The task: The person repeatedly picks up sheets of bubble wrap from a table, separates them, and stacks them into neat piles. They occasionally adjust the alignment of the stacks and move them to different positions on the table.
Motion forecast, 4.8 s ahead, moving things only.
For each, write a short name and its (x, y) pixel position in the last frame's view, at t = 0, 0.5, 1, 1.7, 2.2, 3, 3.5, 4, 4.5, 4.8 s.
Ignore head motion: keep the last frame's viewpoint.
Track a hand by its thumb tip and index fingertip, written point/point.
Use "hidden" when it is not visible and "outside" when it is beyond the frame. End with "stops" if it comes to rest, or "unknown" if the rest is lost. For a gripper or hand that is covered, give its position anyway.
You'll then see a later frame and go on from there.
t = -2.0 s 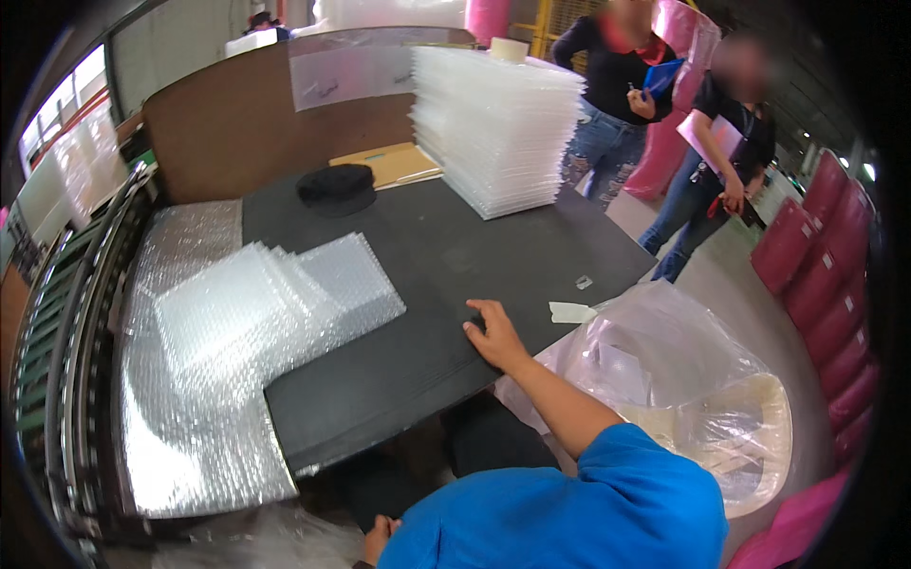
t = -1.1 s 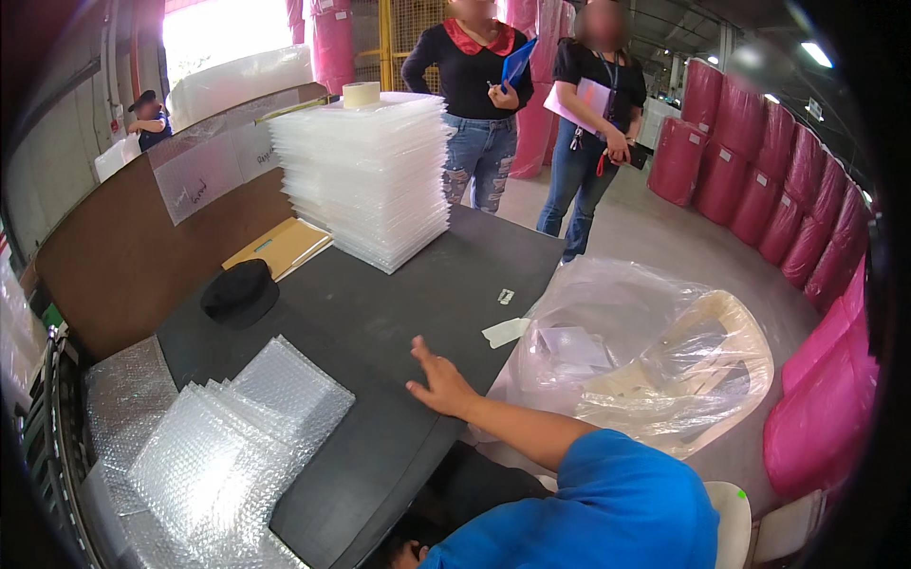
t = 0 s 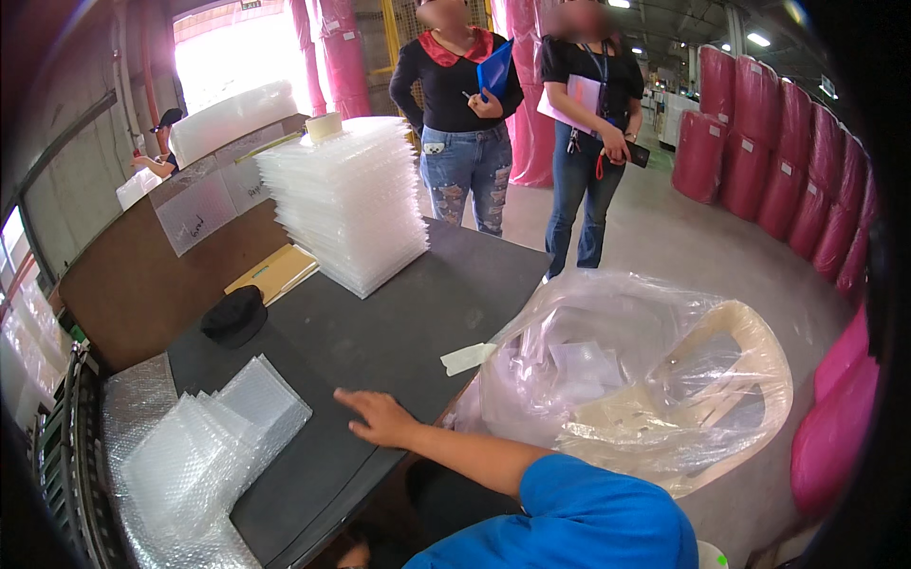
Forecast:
stack of bubble wrap sheets: (199, 455) (199, 455) (199, 455) (199, 455) (199, 455) (199, 455) (221, 464) (264, 453) (296, 425) (305, 431)
left hand: (369, 536)/(352, 526) (384, 518)/(371, 513) (378, 509)/(371, 504) (376, 540)/(347, 526) (384, 566)/(348, 550) (165, 513)/(149, 498) (200, 498)/(169, 478) (218, 467)/(199, 463) (248, 442)/(250, 437) (255, 445)/(264, 441)
right hand: (354, 426)/(340, 391) (353, 441)/(334, 406) (357, 424)/(349, 406) (361, 402)/(356, 385) (355, 396)/(355, 385) (286, 408)/(288, 388) (239, 446)/(244, 429) (277, 416)/(289, 382) (329, 393)/(339, 373) (329, 394)/(330, 389)

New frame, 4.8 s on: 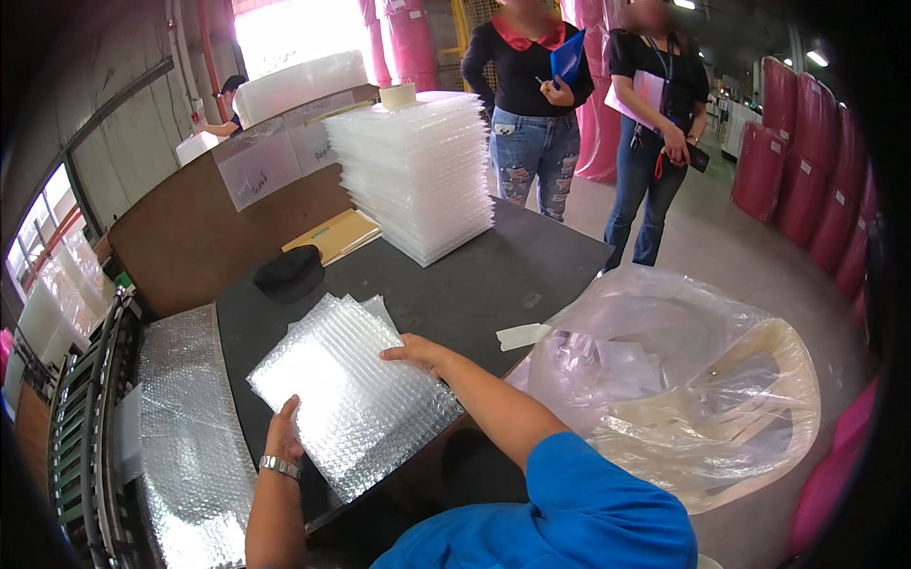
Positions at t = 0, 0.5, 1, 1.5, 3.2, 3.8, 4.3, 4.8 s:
stack of bubble wrap sheets: (349, 391) (342, 363) (346, 401) (360, 411) (330, 296) (361, 347) (367, 356) (369, 361)
left hand: (296, 398)/(305, 396) (288, 360)/(291, 363) (296, 419)/(294, 410) (326, 443)/(302, 442) (274, 419)/(261, 364) (307, 432)/(304, 382) (324, 429)/(316, 385) (339, 431)/(325, 397)
right hand: (380, 356)/(381, 352) (370, 334)/(380, 328) (378, 353)/(396, 312) (447, 440)/(447, 433) (432, 380)/(443, 316) (429, 375)/(432, 306) (435, 381)/(432, 321) (440, 389)/(431, 331)

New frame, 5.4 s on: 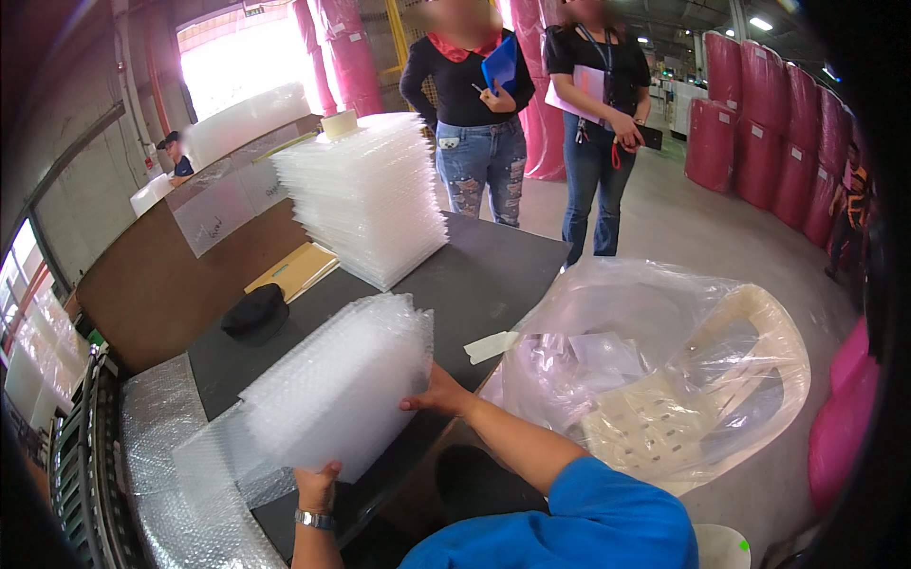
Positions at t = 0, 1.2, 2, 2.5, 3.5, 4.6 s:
stack of bubble wrap sheets: (344, 387) (325, 409) (322, 399) (335, 390) (259, 383) (272, 393)
left hand: (341, 464)/(322, 444) (315, 470)/(296, 446) (312, 458)/(292, 435) (327, 451)/(306, 430) (278, 446)/(232, 442) (288, 447)/(244, 439)
right hand: (403, 412)/(403, 347) (399, 412)/(391, 380) (391, 406)/(384, 378) (392, 392)/(387, 372) (418, 360)/(400, 353) (253, 323)/(250, 317)

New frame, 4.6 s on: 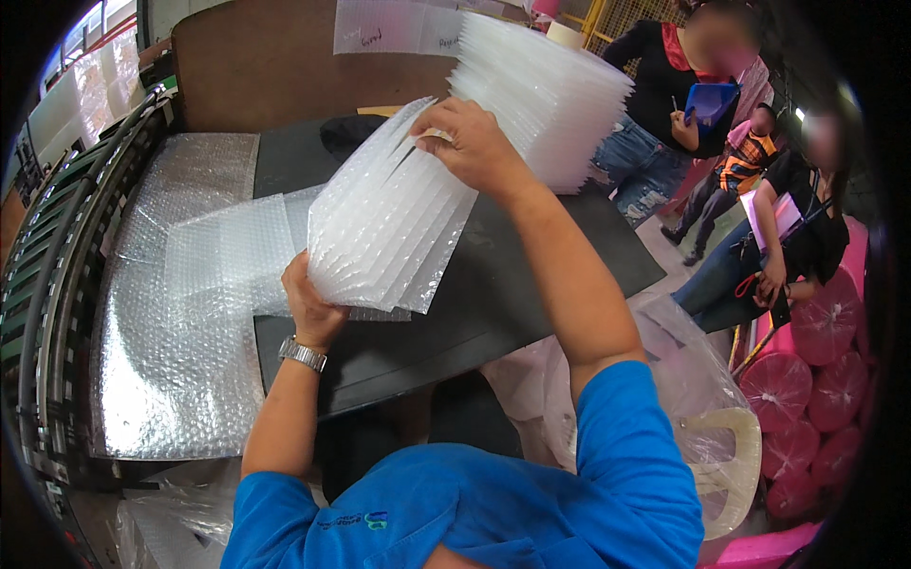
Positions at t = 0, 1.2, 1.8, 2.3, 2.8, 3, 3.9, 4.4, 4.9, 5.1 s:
stack of bubble wrap sheets: (387, 220) (393, 244) (400, 232) (396, 235) (390, 241) (387, 239) (395, 231) (386, 229) (375, 220) (380, 221)
right hand: (427, 140)/(427, 133) (395, 117)/(400, 129) (462, 67)/(456, 82) (449, 122)/(448, 122) (457, 109)/(453, 119) (442, 143)/(442, 139) (492, 104)/(494, 102) (457, 150)/(452, 137) (424, 157)/(425, 148) (547, 36)/(563, 20)

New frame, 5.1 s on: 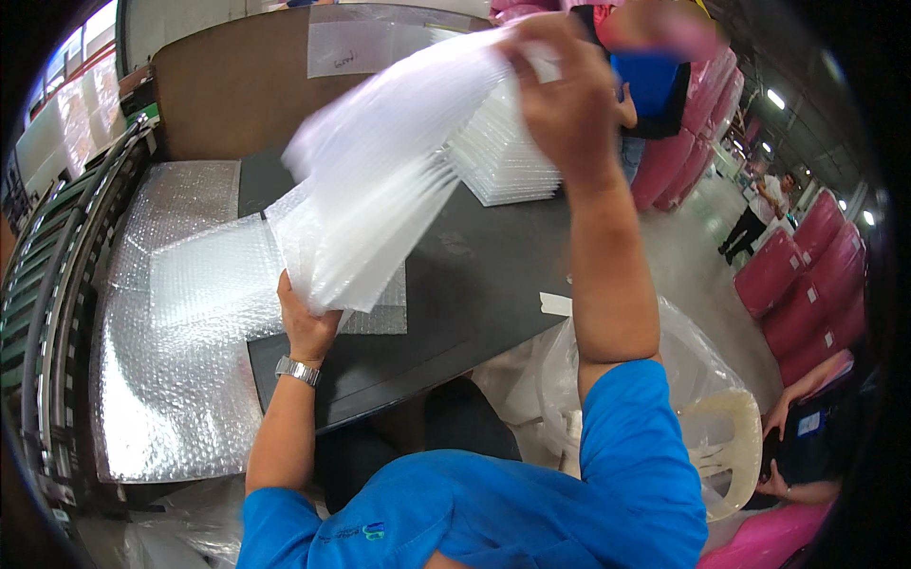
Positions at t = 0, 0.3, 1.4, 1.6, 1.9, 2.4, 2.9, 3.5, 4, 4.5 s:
stack of bubble wrap sheets: (363, 235) (321, 215) (356, 193) (355, 195) (359, 193) (436, 259) (692, 314) (641, 380) (604, 369) (604, 369)
single bubble wrap sheet: (399, 121) (566, 147) (494, 281) (491, 281) (494, 280) (586, 296) (586, 296) (586, 296) (586, 296) (522, 296)
left hand: (343, 299)/(287, 267) (314, 275)/(271, 258) (333, 238)/(364, 225) (332, 240)/(365, 225) (334, 244)/(368, 228) (431, 331)/(413, 304) (461, 372)/(440, 322) (402, 378)/(386, 343) (393, 399)/(384, 368) (384, 407)/(380, 378)
right hand: (501, 55)/(513, 39) (616, 207)/(619, 206) (529, 307)/(536, 294) (528, 307)/(535, 294) (536, 306)/(550, 293) (515, 324)/(496, 299) (744, 356)/(733, 333) (658, 398)/(640, 411) (504, 338)/(533, 290) (527, 359)/(526, 330)

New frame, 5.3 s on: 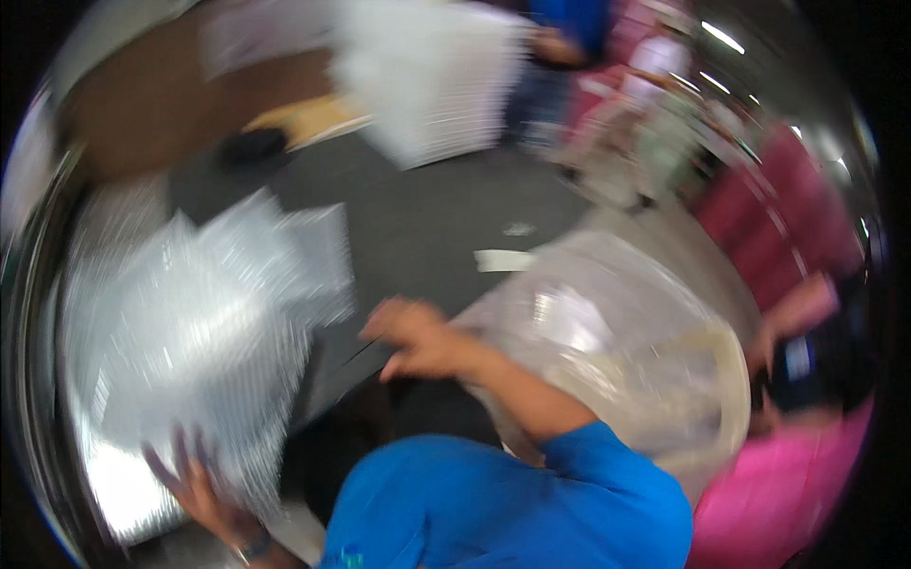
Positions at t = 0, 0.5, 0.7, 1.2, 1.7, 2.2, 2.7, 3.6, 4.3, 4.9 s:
single bubble wrap sheet: (221, 391) hidden outside outside outside outside hidden hidden hidden hidden
stack of bubble wrap sheets: (214, 284) (214, 284) (214, 284) (214, 284) (252, 252) (357, 296) (316, 196) (357, 250) (367, 235) (374, 233)
right hand: (391, 374)/(373, 333) (394, 260)/(390, 234) (395, 266)/(392, 244) (381, 240)/(392, 217) (339, 212)/(359, 207) (414, 278)/(432, 226) (429, 259)/(444, 191) (441, 292)/(442, 242) (432, 250)/(445, 141) (438, 268)/(449, 229)

